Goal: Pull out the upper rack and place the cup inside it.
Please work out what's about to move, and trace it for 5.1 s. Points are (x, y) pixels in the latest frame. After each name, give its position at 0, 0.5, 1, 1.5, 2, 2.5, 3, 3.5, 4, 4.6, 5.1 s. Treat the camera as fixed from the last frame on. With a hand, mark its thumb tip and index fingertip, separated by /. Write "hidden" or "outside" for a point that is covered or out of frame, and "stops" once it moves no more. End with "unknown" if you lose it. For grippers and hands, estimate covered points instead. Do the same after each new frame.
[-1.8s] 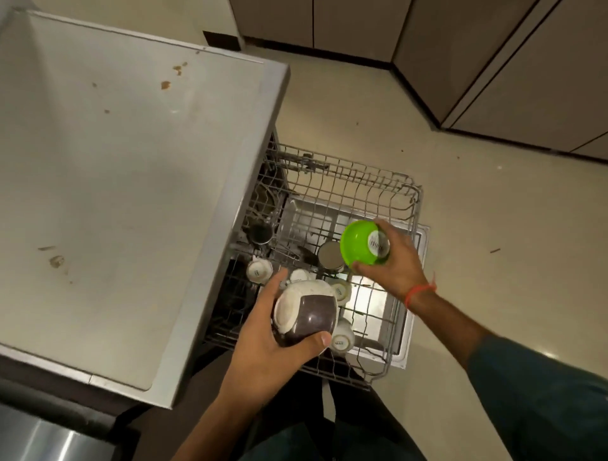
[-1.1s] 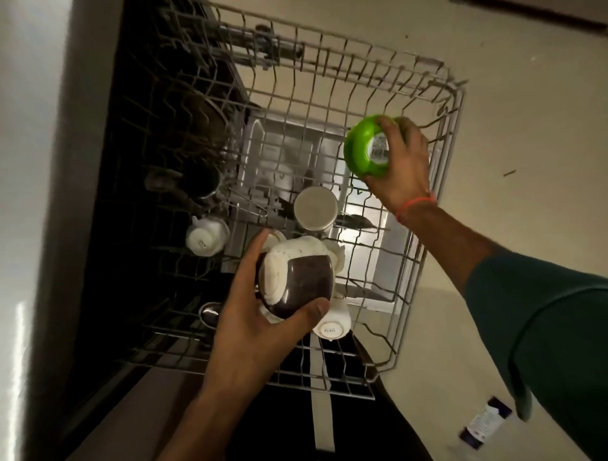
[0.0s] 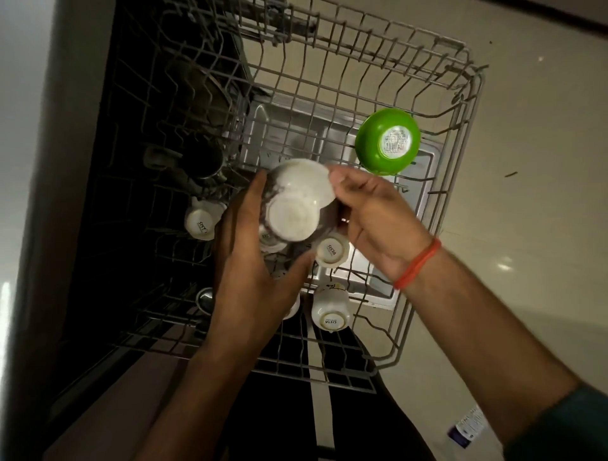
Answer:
brown and white ceramic cup: (298, 202) (325, 123) (316, 122) (309, 122) stops
left hand: (315, 253)/(261, 177) (265, 263)/(229, 209) (248, 270)/(214, 215) (246, 277)/(213, 224) (260, 282)/(218, 218) unknown
right hand: (330, 185)/(316, 178) (342, 110)/(329, 109) (333, 101)/(323, 103) (317, 102)/(313, 95) (284, 201)/(290, 168) outside/(275, 336) unknown

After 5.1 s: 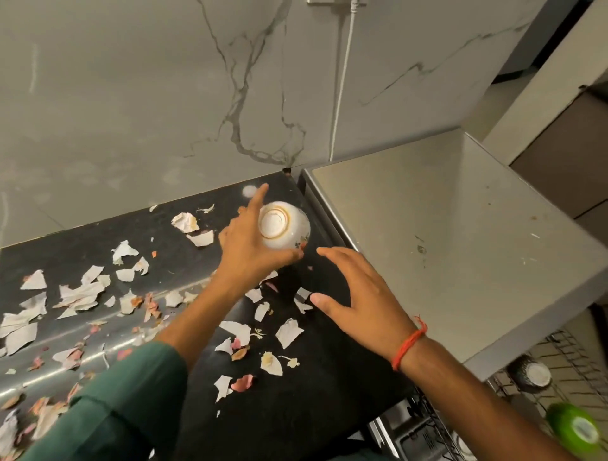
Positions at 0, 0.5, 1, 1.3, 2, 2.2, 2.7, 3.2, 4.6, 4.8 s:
white floral bowl: (283, 227) (453, 311) outside outside (550, 364) (521, 338) (510, 331) (498, 332) stops
left hand: (304, 251)/(266, 186) (481, 355)/(440, 267) outside outside (569, 389)/(535, 349) (536, 357)/(508, 323) (518, 347)/(498, 316) (505, 347)/(489, 313) outside/(538, 458) outside
right hand: (313, 294)/(317, 247) (438, 346)/(464, 277) (590, 421)/outside outside (565, 424)/(580, 401) (543, 419)/(551, 399) (541, 426)/(542, 412) (542, 429)/(547, 416) outside outside

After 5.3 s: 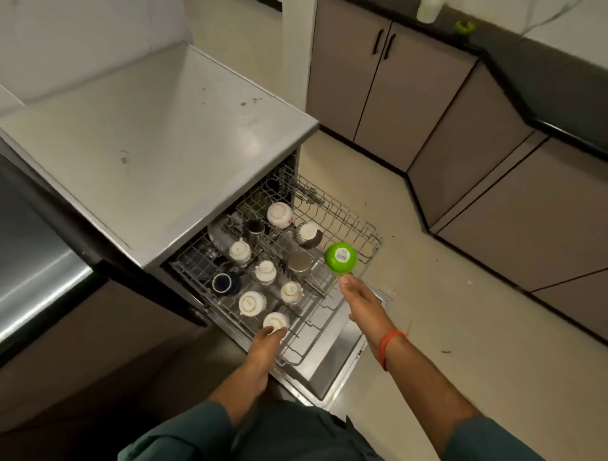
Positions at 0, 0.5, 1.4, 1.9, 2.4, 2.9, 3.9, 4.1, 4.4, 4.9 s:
upper wire dishwasher rack: (280, 264) (280, 264) (280, 264) (280, 264) (280, 264) (280, 264) (285, 253) (282, 250) (268, 239) (250, 224)
left hand: (284, 330)/(276, 327) (290, 332)/(281, 336) (339, 341)/(334, 345) (341, 351)/(334, 358) (341, 325)/(338, 332) (326, 314)/(330, 329) (301, 317)/(317, 338) (297, 314)/(312, 334) (279, 296)/(293, 314) (248, 265)/(259, 269)
right hand: (342, 279)/(341, 272) (361, 256)/(349, 265) (374, 259)/(360, 274) (389, 259)/(377, 277) (376, 247)/(369, 267) (368, 250)/(369, 269) (360, 234)/(362, 266) (358, 232)/(359, 263) (344, 218)/(341, 250) (314, 192)/(307, 223)

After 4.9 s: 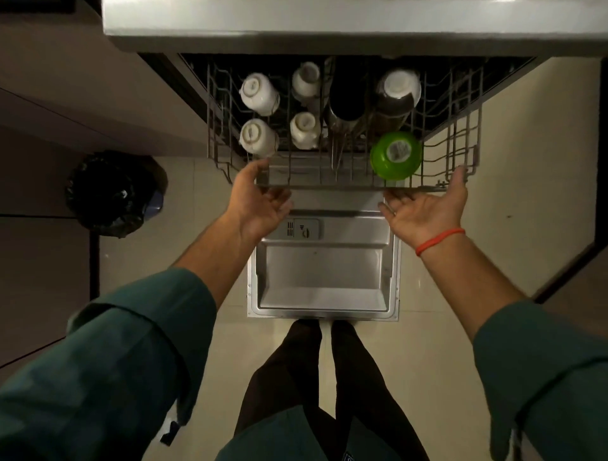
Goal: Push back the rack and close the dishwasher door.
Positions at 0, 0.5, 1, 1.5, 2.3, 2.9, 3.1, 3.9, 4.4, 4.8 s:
upper wire dishwasher rack: (342, 114) (345, 93) (348, 68) hidden hidden hidden hidden hidden hidden hidden
steel dishwasher door: (324, 242) (324, 242) (324, 242) (324, 242) (324, 242) (324, 242) (324, 242) (324, 242) (323, 283) (326, 268)
left hand: (270, 164)/(286, 178) (277, 142)/(282, 142) (284, 102)/(292, 94) (277, 147)/(278, 149) (284, 321)/(285, 323) (295, 356)/(299, 355) (282, 357)/(287, 357) (275, 329)/(288, 334) (270, 318)/(287, 313) (266, 322)/(289, 316)
right hand: (453, 161)/(400, 185) (452, 123)/(400, 133) (454, 70)/(403, 78) (427, 131)/(395, 125) (384, 314)/(360, 312) (385, 347)/(360, 342) (375, 350)/(352, 348) (357, 322)/(343, 328) (362, 314)/(344, 312) (367, 323)/(343, 319)

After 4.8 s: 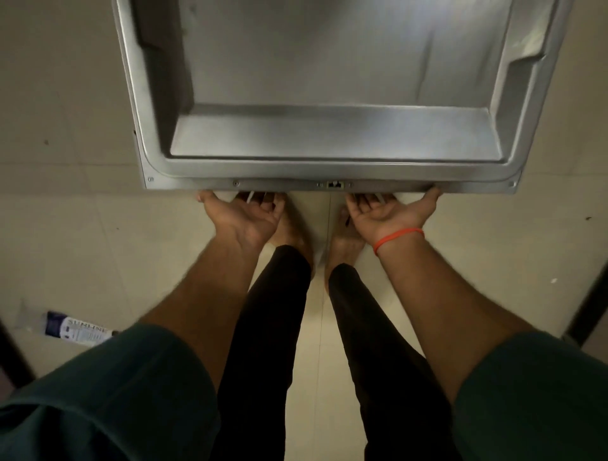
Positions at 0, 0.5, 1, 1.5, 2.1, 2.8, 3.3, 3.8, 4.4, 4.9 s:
steel dishwasher door: (337, 71) outside hidden hidden hidden hidden hidden hidden hidden hidden
left hand: (204, 181)/(259, 175) (33, 163)/(195, 166) unknown
right hand: (431, 180)/(372, 178) outside/(489, 161) unknown

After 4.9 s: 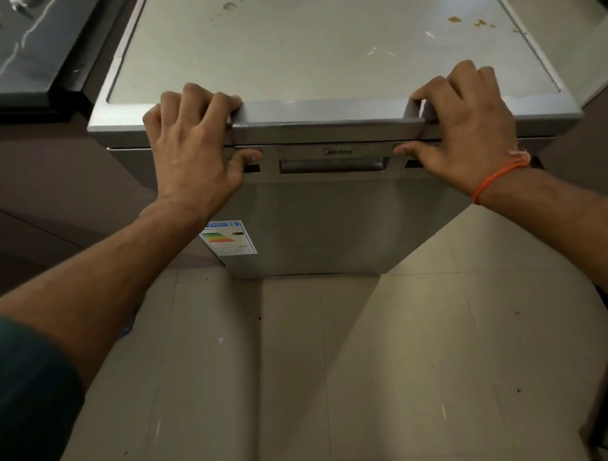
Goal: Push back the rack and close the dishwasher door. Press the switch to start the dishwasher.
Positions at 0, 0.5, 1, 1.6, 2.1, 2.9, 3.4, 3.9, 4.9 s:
steel dishwasher door: (321, 204) (315, 214) (312, 206) (338, 176) (338, 176) hidden hidden hidden hidden
left hand: (256, 149)/(229, 103) (257, 150)/(232, 103) (247, 161)/(234, 102) (250, 173)/(230, 72) (257, 134)/(239, 98) outside outside outside outside
right hand: (396, 153)/(423, 102) (397, 150)/(420, 105) (402, 147)/(424, 104) (388, 171)/(427, 100) (382, 111)/(408, 81) outside outside outside outside

